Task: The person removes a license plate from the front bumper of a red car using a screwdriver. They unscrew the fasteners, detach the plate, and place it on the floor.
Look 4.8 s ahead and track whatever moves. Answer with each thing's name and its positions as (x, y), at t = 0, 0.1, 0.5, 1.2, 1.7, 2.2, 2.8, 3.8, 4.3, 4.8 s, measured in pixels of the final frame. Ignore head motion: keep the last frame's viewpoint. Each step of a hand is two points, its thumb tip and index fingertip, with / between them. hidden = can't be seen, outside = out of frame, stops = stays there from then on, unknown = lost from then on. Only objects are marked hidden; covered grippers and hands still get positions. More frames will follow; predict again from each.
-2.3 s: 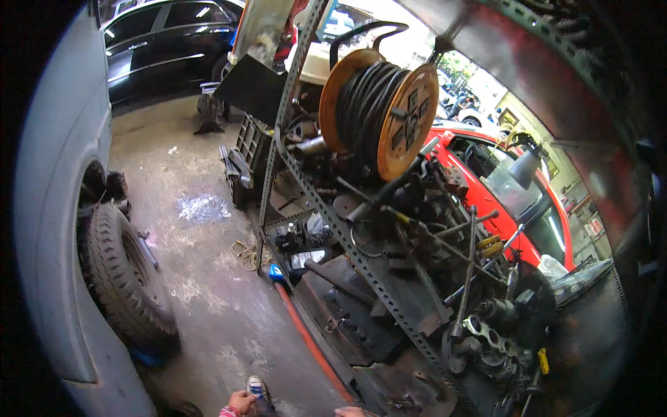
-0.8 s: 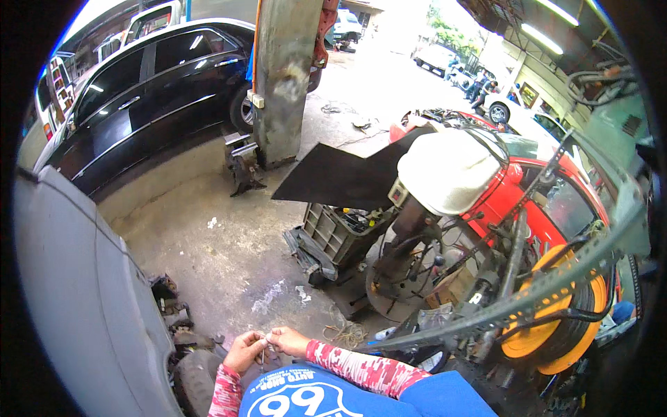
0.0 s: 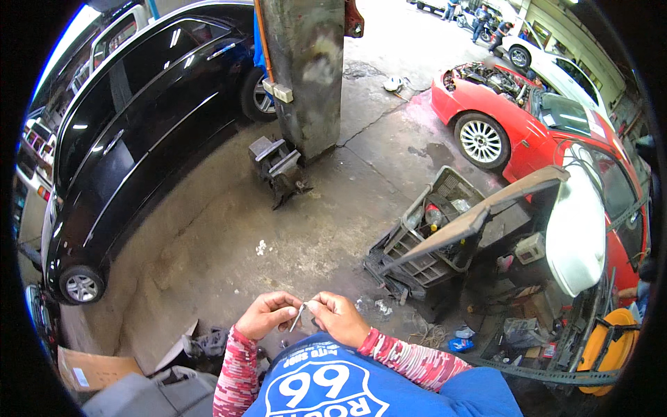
L-shaped metal hex key: (298, 316) (288, 293) (294, 200) (359, 107) (413, 105) (435, 80) (434, 67) (430, 43) (406, 28) (405, 20)
left hand: (296, 311)/(301, 308) (286, 289)/(293, 286) (295, 195)/(305, 193) (359, 105)/(360, 109) (413, 103)/(414, 107) (436, 79)/(437, 82) (433, 65)/(433, 67) (432, 44)/(431, 45) (408, 27)/(407, 29) (404, 19)/(404, 21)
right hand: (310, 305)/(310, 313) (302, 282)/(302, 290) (307, 192)/(308, 198) (363, 106)/(362, 114) (417, 105)/(414, 108) (437, 80)/(435, 83) (437, 65)/(434, 69) (433, 41)/(433, 46) (409, 29)/(409, 31) (406, 20)/(406, 22)

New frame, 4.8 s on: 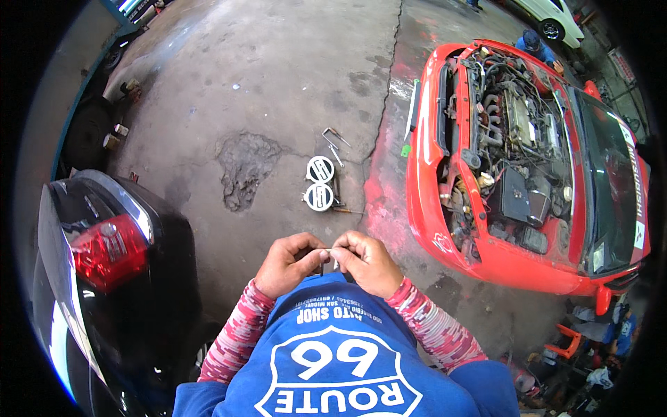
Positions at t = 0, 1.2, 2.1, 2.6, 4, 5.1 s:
L-shaped metal hex key: (329, 257) (293, 28) (391, 37) (396, 103) (408, 118) (408, 118)
left hand: (325, 254)/(325, 257) (292, 28)/(291, 32) (392, 34)/(390, 38) (399, 102)/(398, 103) (409, 113)/(406, 114) (410, 115)/(407, 117)
right hand: (335, 250)/(335, 255) (298, 25)/(298, 30) (393, 41)/(391, 42) (397, 110)/(396, 110) (409, 123)/(410, 123) (409, 121)/(410, 123)

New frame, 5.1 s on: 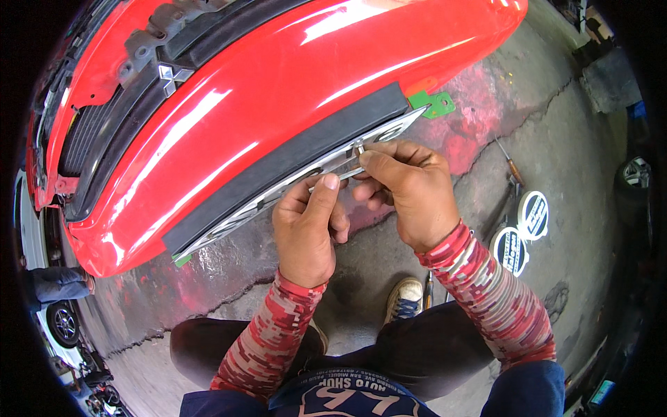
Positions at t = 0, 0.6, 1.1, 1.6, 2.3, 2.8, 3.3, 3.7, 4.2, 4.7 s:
L-shaped metal hex key: (349, 173) (343, 175) (351, 172) (344, 174) (349, 174) (343, 175) (380, 157) (367, 163) (350, 171) (400, 156)
left hand: (328, 175)/(340, 184) (320, 175)/(335, 179) (344, 176)/(344, 181) (330, 178)/(337, 183) (356, 180)/(350, 174) (321, 175)/(342, 182) (387, 159)/(395, 149) (337, 152)/(377, 150) (333, 176)/(350, 190) (387, 153)/(409, 149)
right hand: (369, 152)/(360, 151) (363, 164)/(349, 157) (370, 153)/(350, 159) (365, 154)/(348, 157) (368, 152)/(353, 158) (359, 153)/(355, 155) (422, 148)/(411, 134) (403, 148)/(378, 161) (361, 157)/(359, 155) (482, 115)/(462, 125)

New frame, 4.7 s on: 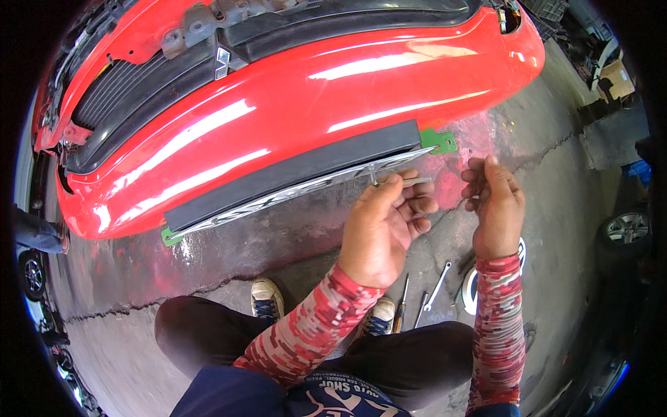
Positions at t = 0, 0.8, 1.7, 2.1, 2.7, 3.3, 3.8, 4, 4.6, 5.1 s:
L-shaped metal hex key: (404, 182) (377, 179) (358, 191) (391, 182) (356, 187) (387, 178) (372, 191) (362, 190) (399, 183) (351, 195)
left hand: (395, 178)/(413, 178) (396, 183)/(400, 179) (345, 194)/(354, 200) (405, 176)/(425, 179) (341, 185)/(347, 201) (384, 184)/(411, 188) (391, 209)/(385, 185) (352, 201)/(339, 197) (383, 170)/(409, 180) (378, 241)/(396, 198)
right hand: (480, 159)/(461, 165) (402, 170)/(398, 168) (373, 177)/(369, 174) (461, 158)/(444, 166) (367, 174)/(361, 175) (421, 168)/(402, 183) (378, 168)/(365, 177) (372, 170)/(371, 181) (457, 163)/(440, 178) (375, 175)/(360, 182)

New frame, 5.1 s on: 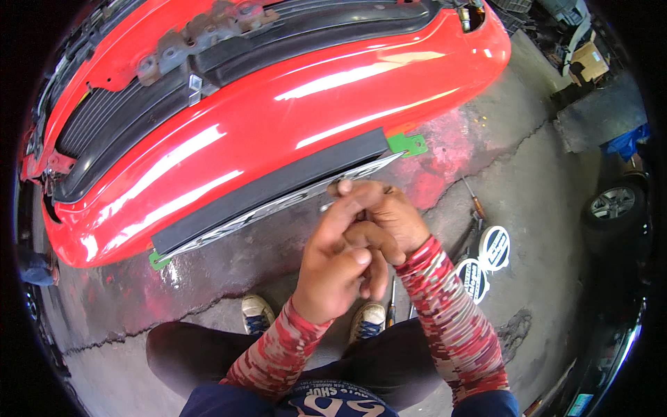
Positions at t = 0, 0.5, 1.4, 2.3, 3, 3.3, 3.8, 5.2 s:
L-shaped metal hex key: (326, 205) (341, 185) (323, 203) (378, 191) (350, 198) (362, 188) hidden (344, 198)
left hand: (355, 246)/(368, 204) (356, 202)/(350, 194) (310, 202)/(331, 212) (351, 184)/(386, 183) (352, 204)/(341, 198) (376, 196)/(374, 192) (361, 192)/(380, 202) (331, 193)/(351, 201)
right hand: (347, 184)/(334, 192) (348, 186)/(360, 179) (330, 177)/(321, 188) (399, 172)/(385, 180) (354, 194)/(361, 183) (371, 181)/(376, 176) (397, 178)/(388, 197) (359, 178)/(339, 195)

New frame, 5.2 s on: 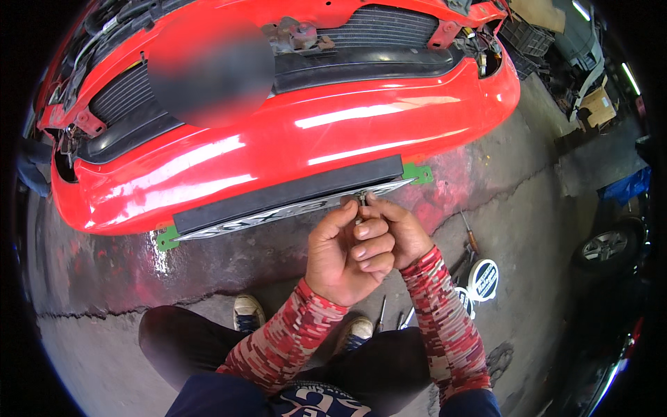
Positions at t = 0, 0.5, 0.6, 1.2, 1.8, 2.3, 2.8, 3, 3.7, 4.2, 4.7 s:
L-shaped metal hex key: (361, 211) (352, 218) (358, 216) (357, 209) (372, 211) (372, 205) (358, 209) (368, 212) (357, 217) (365, 216) (374, 219)
left hand: (352, 203)/(370, 212) (352, 226)/(356, 218) (358, 226)/(358, 215) (368, 212)/(370, 213) (360, 205)/(372, 212) (375, 218)/(375, 230) (356, 217)/(359, 214) (376, 217)/(378, 208) (356, 203)/(361, 226) (363, 223)/(361, 211) (379, 226)/(376, 219)
right hand: (374, 195)/(354, 209) (362, 196)/(356, 199) (361, 196)/(357, 198) (364, 201)/(368, 201) (383, 198)/(366, 208) (379, 195)/(363, 208) (369, 199)/(371, 207) (372, 200)/(377, 204) (378, 198)/(365, 212) (372, 200)/(365, 202) (372, 198)/(361, 202)

